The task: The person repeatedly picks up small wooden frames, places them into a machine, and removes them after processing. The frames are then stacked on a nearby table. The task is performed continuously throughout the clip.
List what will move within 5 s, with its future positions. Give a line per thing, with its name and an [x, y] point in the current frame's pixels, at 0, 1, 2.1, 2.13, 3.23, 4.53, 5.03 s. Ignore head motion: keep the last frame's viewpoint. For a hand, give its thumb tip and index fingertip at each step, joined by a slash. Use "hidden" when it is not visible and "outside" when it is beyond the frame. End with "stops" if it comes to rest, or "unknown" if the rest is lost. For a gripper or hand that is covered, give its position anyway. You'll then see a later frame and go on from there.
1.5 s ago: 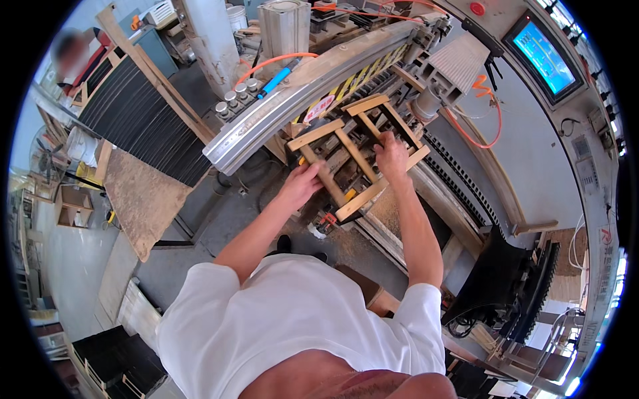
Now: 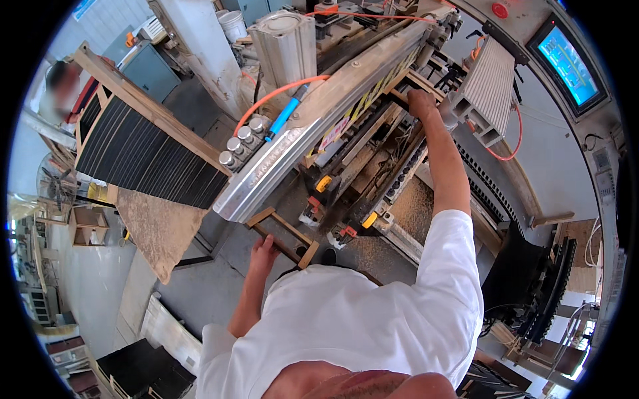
small wooden frame with black edges: [284, 237] [291, 238] [151, 224] [134, 225] [81, 122] [85, 116] [85, 116]
left hand: [270, 237]/[273, 236] [277, 234]/[278, 234] [134, 249]/[141, 234] [118, 248]/[124, 232] [84, 143]/[79, 139] [384, 176]/[388, 183] [411, 102]/[404, 113]
right hand: [415, 106]/[412, 102] [389, 97]/[388, 91] [415, 93]/[415, 89] [415, 95]/[415, 90] [352, 226]/[355, 223] outside outside

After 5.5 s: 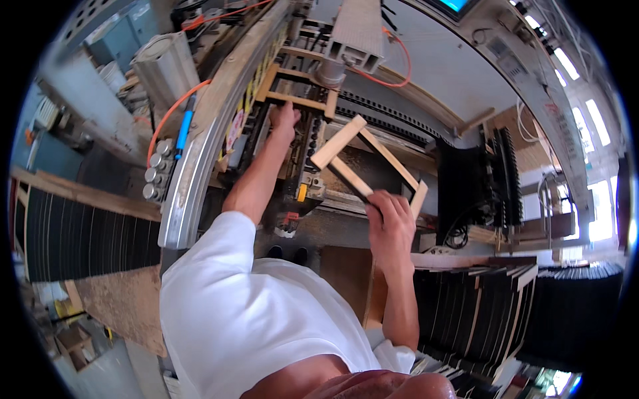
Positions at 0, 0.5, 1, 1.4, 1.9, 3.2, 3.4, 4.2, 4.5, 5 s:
small wooden frame with black edges: [298, 92] [284, 143] [258, 219] [225, 257] [223, 248] [193, 270] [147, 305] [22, 203] hidden hidden
small wooden frame with black edges: [369, 170] [293, 134] [289, 105] [298, 88] [299, 61] [299, 64] stops
left hand: [289, 101]/[289, 105] [269, 155]/[274, 150] [240, 232]/[243, 220] [213, 266]/[216, 257] [212, 265]/[215, 260] [189, 288]/[186, 280] [146, 331]/[140, 318] unknown
right hand: [373, 208]/[374, 200] [293, 161]/[295, 152] [294, 126]/[293, 117] [294, 102]/[291, 93] [297, 75]/[295, 75] [293, 73]/[292, 67] [295, 75]/[292, 66] [283, 183]/[283, 180] [292, 215]/[293, 212] [339, 262]/[341, 257]

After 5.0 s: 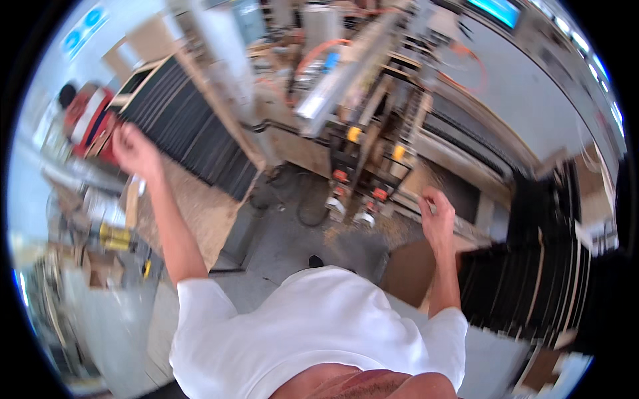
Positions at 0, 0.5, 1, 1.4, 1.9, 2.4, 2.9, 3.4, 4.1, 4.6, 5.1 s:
small wooden frame with black edges: [401, 70] [401, 70] [401, 70] [401, 70] [403, 82] [396, 107] [384, 138] [336, 187] [326, 197] [337, 193] [314, 189]
small wooden frame with black edges: [577, 284] [577, 284] [579, 272] [550, 188] [460, 121] [401, 101] [400, 88] [401, 80] [402, 67] stops
left hand: [137, 120]/[125, 118] [484, 385]/[490, 375] [451, 132]/[457, 130] [398, 80]/[396, 90] [396, 88]/[395, 93] [388, 122]/[391, 117] [364, 157]/[364, 152] [319, 207]/[320, 203] [317, 213]/[316, 211] [328, 203]/[327, 202] [309, 203]/[306, 200]
right hand: [424, 201]/[427, 196] [561, 282]/[574, 276] [568, 301]/[575, 294] [541, 247]/[550, 236] [462, 158]/[464, 148] [403, 124]/[405, 116] [400, 105]/[400, 98] [400, 91]/[398, 85] [400, 76]/[398, 74] stops

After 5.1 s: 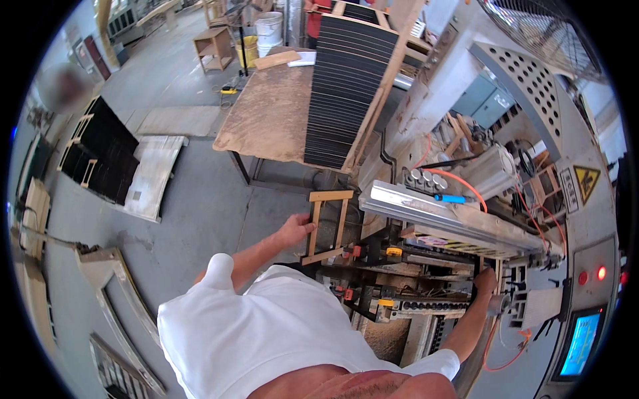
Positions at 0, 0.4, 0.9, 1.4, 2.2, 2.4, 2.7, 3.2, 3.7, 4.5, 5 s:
small wooden frame with black edges: [327, 226] [306, 153] [325, 2] [374, 17] [364, 10] stops
small wooden frame with black edges: [488, 274] [491, 272] [487, 278] [487, 278] [487, 278] [487, 278] [487, 278] [487, 278] [472, 282] [420, 277] [355, 256]
small wooden frame with black edges: hidden hidden hidden hidden outside outside outside outside [416, 362] [440, 286] [461, 279]
left hand: [315, 226]/[318, 222] [277, 148]/[288, 143] outside outside/[340, 7] [313, 97]/[329, 100] [350, 241]/[355, 247] [419, 290]/[417, 293] [475, 274]/[465, 277] [462, 274]/[458, 275] [407, 265]/[411, 268] [336, 238]/[344, 242]
right hand: [479, 277]/[483, 276] [481, 277]/[486, 275] [453, 266]/[456, 266] [352, 293]/[356, 294] [311, 385]/[317, 392] outside outside outside [386, 372]/[393, 373] [421, 293]/[430, 291] [444, 286]/[451, 283]

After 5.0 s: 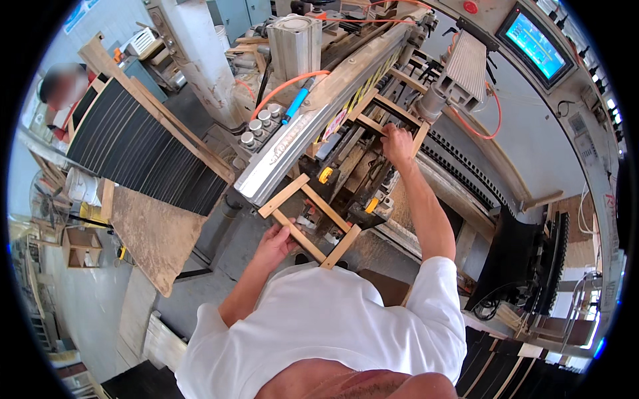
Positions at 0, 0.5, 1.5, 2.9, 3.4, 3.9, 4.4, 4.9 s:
small wooden frame with black edges: [310, 220] [280, 227] [298, 233] [64, 137] [85, 106] stops
small wooden frame with black edges: [388, 120] [402, 100] [400, 87] [395, 101] stops
left hand: [286, 227]/[294, 220] [261, 235]/[267, 231] [285, 234]/[287, 233] [47, 172]/[50, 161] [65, 133]/[70, 127] [80, 134]/[74, 132] [81, 133]/[74, 132] [80, 136]/[68, 139]
right hand: [386, 139]/[387, 131] [395, 113]/[394, 106] [395, 97]/[393, 94] [385, 112]/[387, 108] [320, 241]/[322, 237] [318, 250]/[320, 246] stops

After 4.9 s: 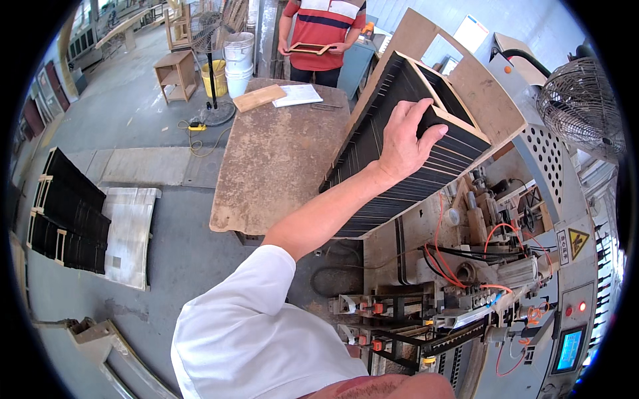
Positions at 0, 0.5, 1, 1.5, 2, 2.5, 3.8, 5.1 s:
small wooden frame with black edges: [495, 320] [495, 320] [495, 320] [495, 320] [495, 320] [495, 320] [470, 333] [381, 332]
small wooden frame with black edges: hidden hidden hidden hidden hidden hidden [477, 336] [483, 322]
left hand: [441, 128]/[429, 103] [438, 122]/[429, 101] [439, 125]/[426, 107] [414, 161]/[416, 139] [391, 344]/[392, 345] [439, 347]/[437, 348] [451, 332]/[455, 331] [346, 317]/[347, 317]
right hand: [345, 335]/[346, 335] [343, 338]/[344, 336] [337, 344]/[338, 344] [329, 361]/[329, 362] outside unknown

